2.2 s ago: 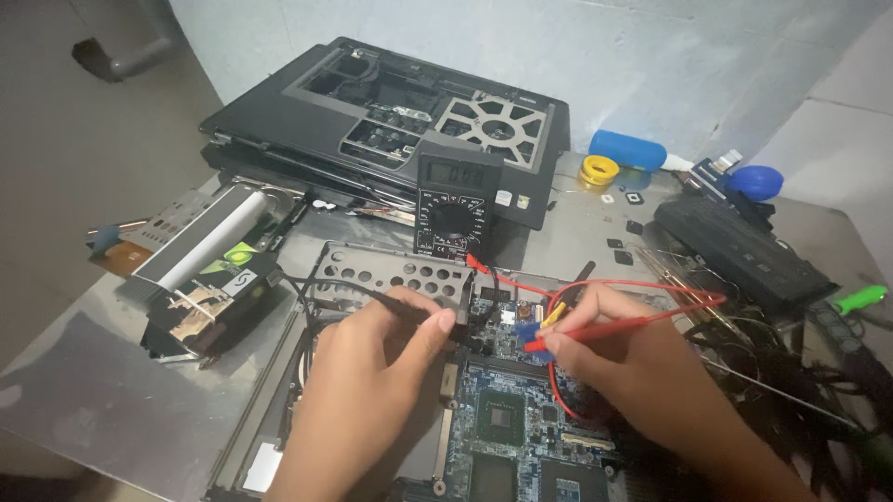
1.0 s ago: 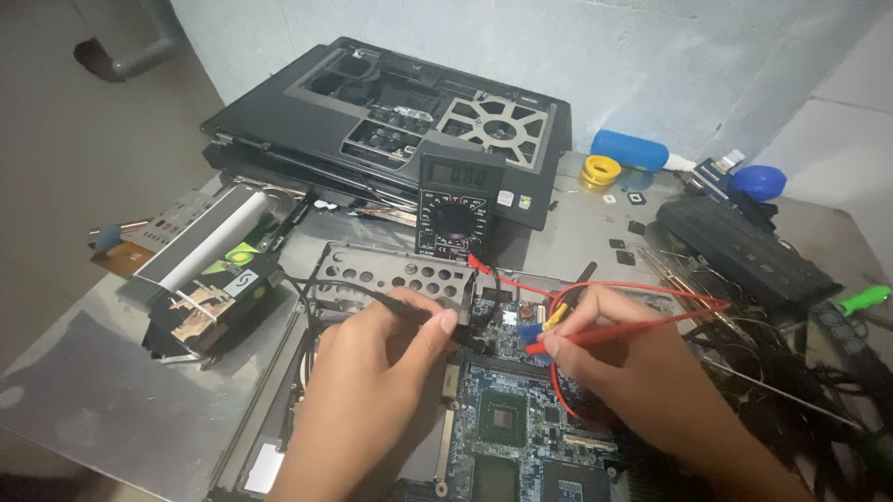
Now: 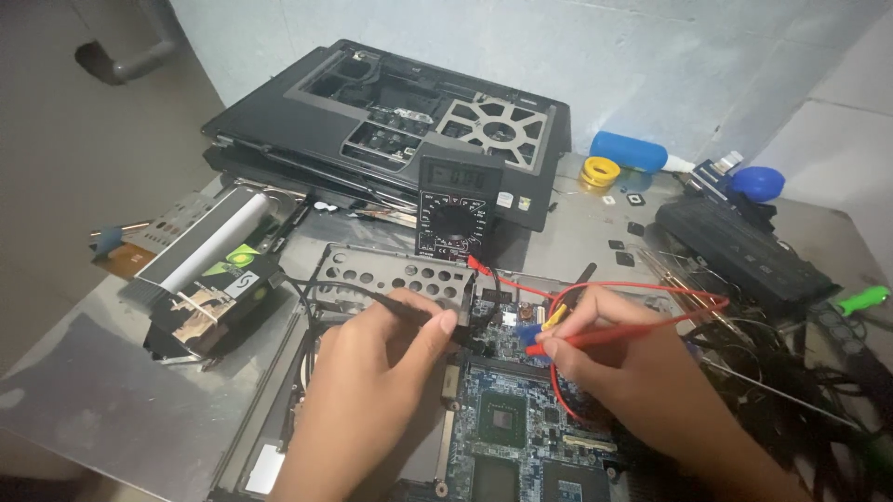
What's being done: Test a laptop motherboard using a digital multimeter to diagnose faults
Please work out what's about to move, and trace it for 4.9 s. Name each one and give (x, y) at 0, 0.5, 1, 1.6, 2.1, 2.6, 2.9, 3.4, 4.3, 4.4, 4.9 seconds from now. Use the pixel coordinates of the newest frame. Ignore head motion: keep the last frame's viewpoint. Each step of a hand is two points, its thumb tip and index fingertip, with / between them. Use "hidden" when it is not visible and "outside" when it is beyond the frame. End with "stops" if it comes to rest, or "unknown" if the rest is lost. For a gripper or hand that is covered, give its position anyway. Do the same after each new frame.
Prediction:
red multimeter probe: (589, 337) (589, 336) (590, 336) (591, 337) (589, 339) (593, 327) (592, 318) (587, 323) (595, 319) (606, 316) (636, 328)
right hand: (546, 346)/(568, 359) (544, 342)/(568, 359) (544, 344)/(570, 360) (545, 342)/(567, 361) (542, 346)/(570, 362) (552, 337)/(568, 340) (567, 327)/(564, 342) (560, 331)/(573, 336) (567, 326)/(575, 351) (574, 319)/(584, 368) (603, 330)/(605, 361)

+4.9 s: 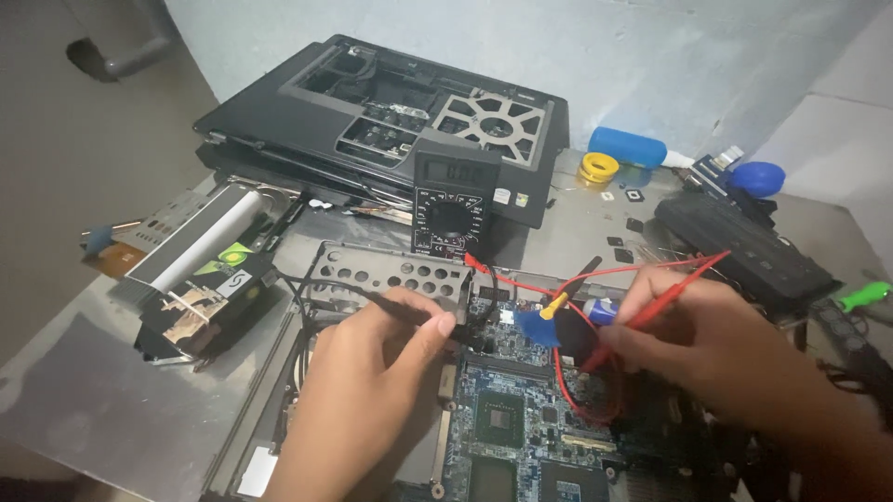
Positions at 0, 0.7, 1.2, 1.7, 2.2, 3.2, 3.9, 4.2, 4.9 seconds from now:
red multimeter probe: (635, 325) (639, 324) (637, 322) (637, 325) (629, 318) (471, 267) (472, 263) (568, 199) (583, 291)
small brush with blue bristles: (561, 298) (561, 298) (561, 298) (561, 298) (561, 298) (561, 298) (561, 298) (548, 286) (555, 280)
right hand: (601, 327)/(603, 359) (604, 335)/(632, 356) (606, 334)/(613, 361) (613, 344)/(601, 371) (597, 324)/(600, 337) (466, 239)/(460, 232) (490, 252)/(455, 222) (551, 222)/(535, 224) (553, 314)/(560, 300)

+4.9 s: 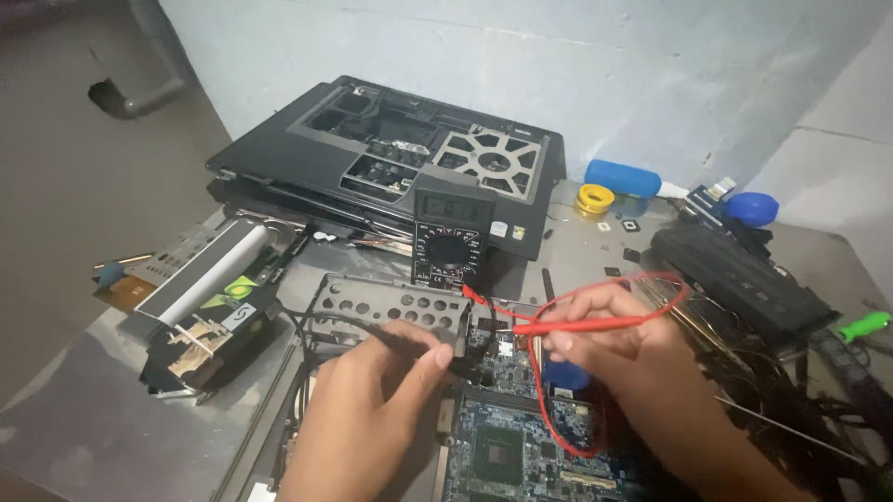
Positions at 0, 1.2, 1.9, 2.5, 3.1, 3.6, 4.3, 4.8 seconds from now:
red multimeter probe: (579, 325) (575, 344) (576, 344) (572, 345) stops
right hand: (550, 348)/(556, 334) (548, 363)/(558, 369) (550, 362)/(554, 363) (546, 363)/(551, 370) (541, 362)/(548, 369) (539, 365)/(549, 367) (538, 367)/(544, 377) (538, 367)/(546, 375)

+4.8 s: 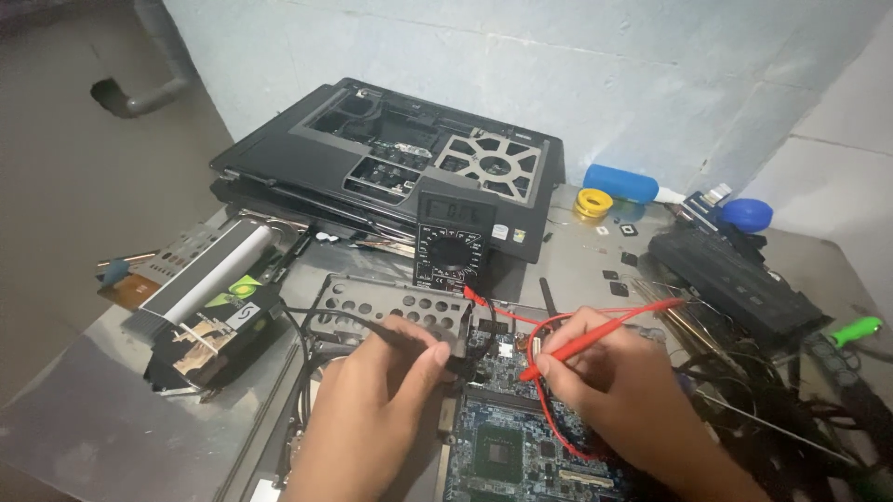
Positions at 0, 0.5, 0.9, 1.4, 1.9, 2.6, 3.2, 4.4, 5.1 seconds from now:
right hand: (540, 365)/(547, 373) (541, 369)/(551, 379) (540, 364)/(550, 375) (543, 366)/(553, 376) (540, 363)/(545, 373) (539, 369)/(548, 378) (546, 363)/(563, 339) (556, 348)/(560, 361) (553, 347)/(563, 371)

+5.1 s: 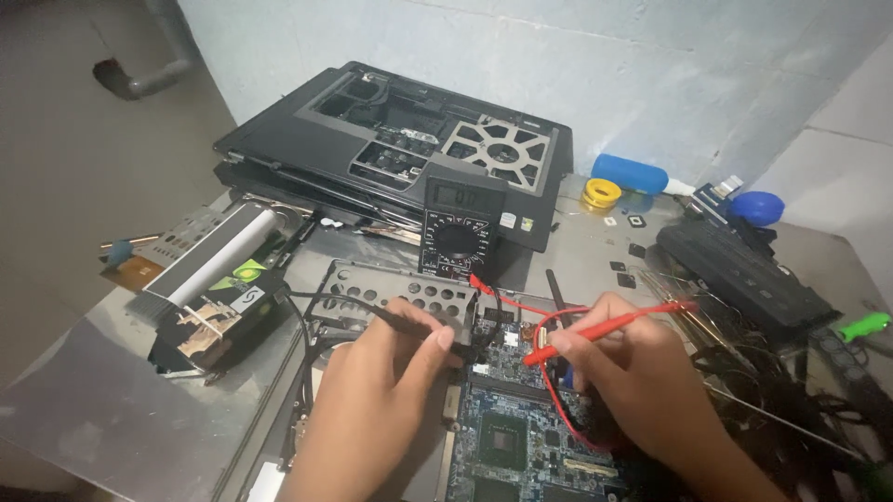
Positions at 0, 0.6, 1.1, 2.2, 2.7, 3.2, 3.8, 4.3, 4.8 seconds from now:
red multimeter probe: (579, 337) (579, 337) (596, 329) (595, 328) (669, 322) (546, 382) (517, 406) (377, 440) (334, 444)
black multimeter probe: (420, 332) (407, 327) (410, 328) (412, 330) (412, 330) (475, 391) (459, 389) (352, 350) (342, 382)
small brush with blue bristles: (562, 308) (562, 308) (562, 308) (630, 277) (750, 264) (512, 327) (591, 299) (645, 280) (594, 313)
left hand: (442, 334)/(441, 342) (425, 314)/(440, 352) (433, 321)/(438, 344) (435, 325)/(439, 346) (436, 324)/(440, 345) (515, 401)/(528, 399) (516, 399)/(512, 400) (358, 310)/(376, 350) (302, 299)/(318, 352)
right hand: (559, 337)/(568, 361) (559, 338)/(567, 357) (578, 315)/(579, 323) (644, 309)/(628, 277) (762, 258)/(730, 239) (546, 391)/(534, 345) (513, 389)/(495, 376) (641, 293)/(621, 277) (593, 311)/(591, 318)

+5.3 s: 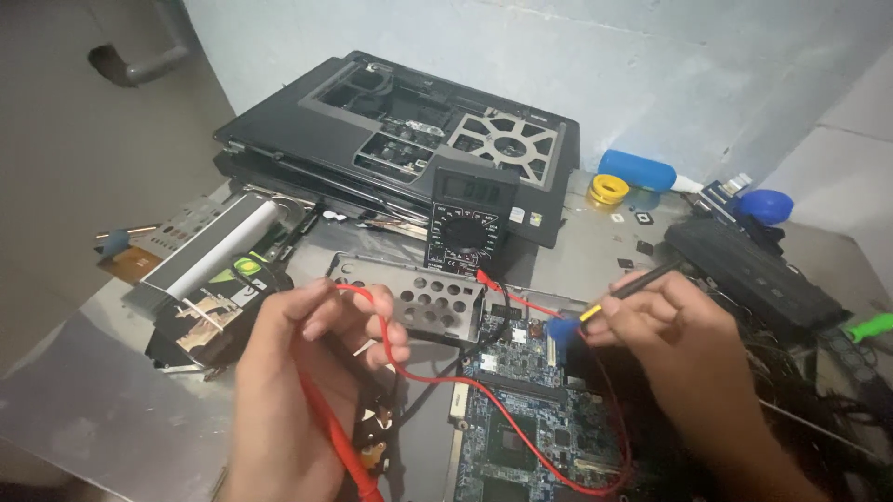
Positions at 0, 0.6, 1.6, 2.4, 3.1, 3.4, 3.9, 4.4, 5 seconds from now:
small brush with blue bristles: (608, 300) (618, 294) (596, 318) (606, 305) (594, 320) (590, 325) (611, 303) (594, 326) (598, 325)
left hand: (322, 285)/(328, 345) (323, 288)/(313, 352) (326, 288)/(322, 353) (328, 290)/(349, 338) (332, 289)/(329, 353) (332, 288)/(325, 353) (333, 291)/(354, 339) (333, 291)/(337, 352) (332, 291)/(342, 351)
right hand: (605, 312)/(611, 314) (608, 313)/(611, 301) (590, 330)/(597, 315) (598, 317)/(612, 320) (588, 329)/(592, 316) (584, 333)/(588, 319) (598, 317)/(606, 307) (588, 333)/(591, 313) (589, 333)/(593, 317)

